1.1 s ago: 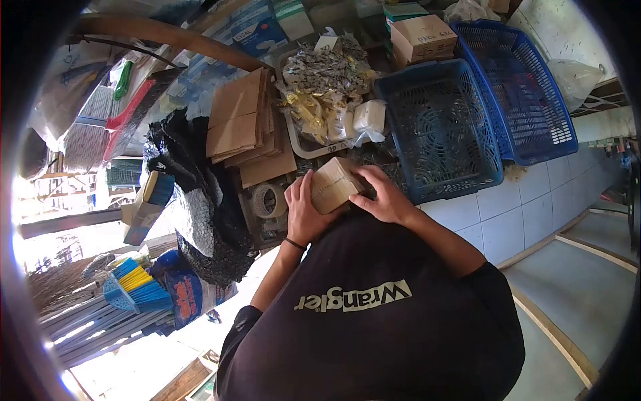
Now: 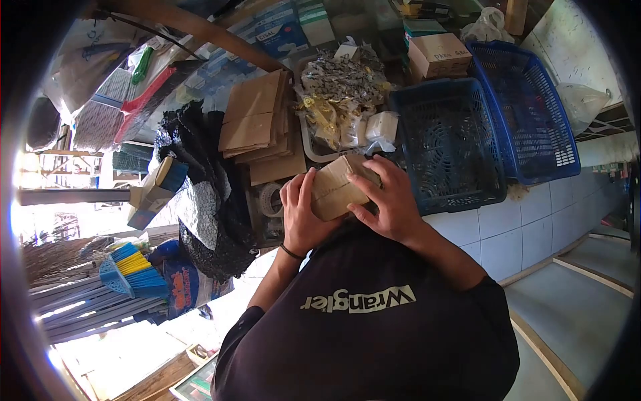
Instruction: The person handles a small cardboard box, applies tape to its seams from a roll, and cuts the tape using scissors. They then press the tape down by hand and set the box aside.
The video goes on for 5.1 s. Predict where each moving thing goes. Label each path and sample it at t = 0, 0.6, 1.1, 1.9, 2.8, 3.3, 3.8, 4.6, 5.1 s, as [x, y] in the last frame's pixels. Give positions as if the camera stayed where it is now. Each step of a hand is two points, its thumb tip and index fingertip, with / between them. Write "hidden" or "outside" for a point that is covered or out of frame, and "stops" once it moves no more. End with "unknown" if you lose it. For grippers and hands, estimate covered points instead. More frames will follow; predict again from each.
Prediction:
small brown cardboard box: [342, 186] [339, 176] [339, 172] [337, 183] [337, 176] [353, 183] [348, 183] [321, 201] [326, 205]
left hand: [340, 213]/[314, 168] [336, 208]/[296, 165] [336, 204]/[294, 164] [333, 213]/[292, 171] [289, 185]/[330, 177] [348, 213]/[313, 171] [343, 222]/[305, 175] [314, 237]/[283, 188] [302, 226]/[291, 186]
right hand: [354, 207]/[352, 175] [356, 212]/[357, 174] [357, 197]/[361, 167] [385, 178]/[391, 152] [390, 185]/[384, 163] [390, 193]/[385, 179] [376, 203]/[376, 188] [364, 196]/[372, 181] [365, 196]/[371, 187]

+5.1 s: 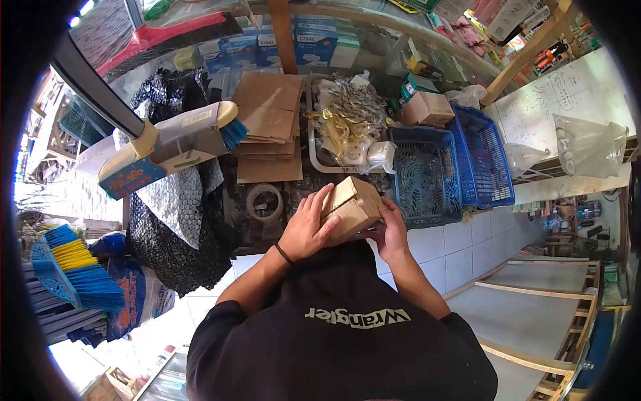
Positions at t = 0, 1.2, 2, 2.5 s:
left hand: [342, 223]/[328, 184] [349, 204]/[351, 167] [346, 201]/[340, 175] [339, 196]/[333, 182]
right hand: [384, 205]/[380, 199] [369, 198]/[368, 190] stops

